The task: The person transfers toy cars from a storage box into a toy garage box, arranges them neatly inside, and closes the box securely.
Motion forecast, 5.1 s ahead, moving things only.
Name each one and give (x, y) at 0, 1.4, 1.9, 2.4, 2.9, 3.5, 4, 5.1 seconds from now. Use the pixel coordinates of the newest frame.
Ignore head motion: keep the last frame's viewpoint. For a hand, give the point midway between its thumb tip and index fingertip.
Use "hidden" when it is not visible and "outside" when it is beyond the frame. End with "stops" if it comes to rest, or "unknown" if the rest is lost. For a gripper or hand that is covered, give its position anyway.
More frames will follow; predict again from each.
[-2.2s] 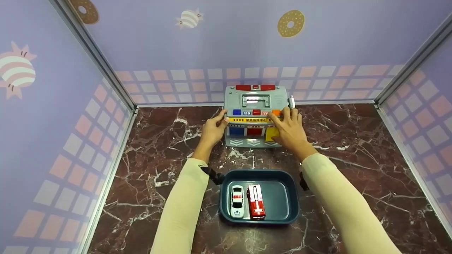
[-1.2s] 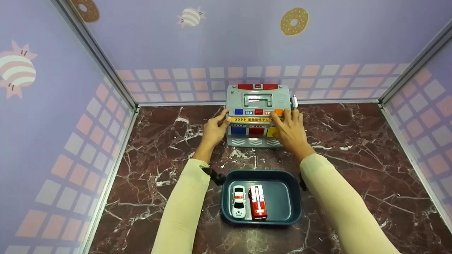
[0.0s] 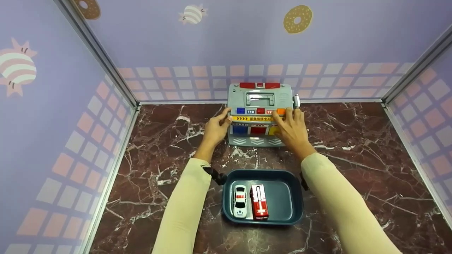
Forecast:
right hand: (272, 119) (272, 118) (273, 119) (273, 123) (268, 123) (260, 124) stops

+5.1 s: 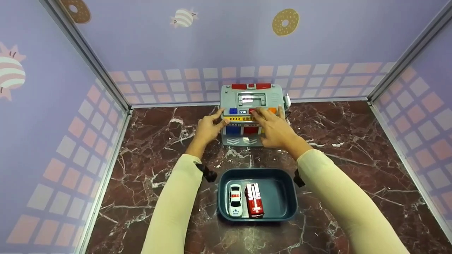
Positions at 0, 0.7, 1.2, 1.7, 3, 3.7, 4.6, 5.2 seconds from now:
right hand: (254, 121) (253, 122) (253, 122) (255, 122) (254, 155) (253, 187) (251, 202) (249, 203)

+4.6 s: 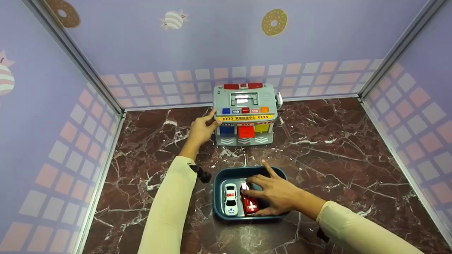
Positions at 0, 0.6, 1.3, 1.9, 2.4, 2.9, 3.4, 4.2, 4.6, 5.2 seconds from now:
red toy fire truck: (249, 199) (249, 198) (250, 194) (251, 188) (253, 181) (256, 170) (260, 160) (263, 151) (263, 150) (259, 151)
right hand: (246, 201) (244, 201) (245, 197) (246, 191) (247, 183) (251, 174) (255, 163) (259, 151) (259, 150) (254, 149)

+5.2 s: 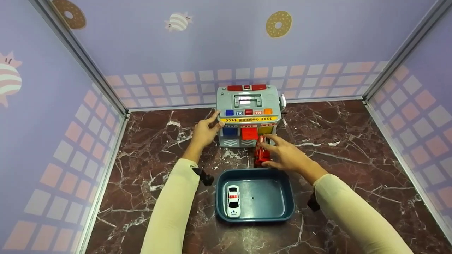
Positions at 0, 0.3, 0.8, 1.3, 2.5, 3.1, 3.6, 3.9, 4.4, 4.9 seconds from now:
red toy fire truck: (262, 152) (259, 153) (254, 153) (252, 153) (251, 153) (250, 152) stops
right hand: (257, 151) (254, 152) (249, 154) (248, 154) (245, 153) stops

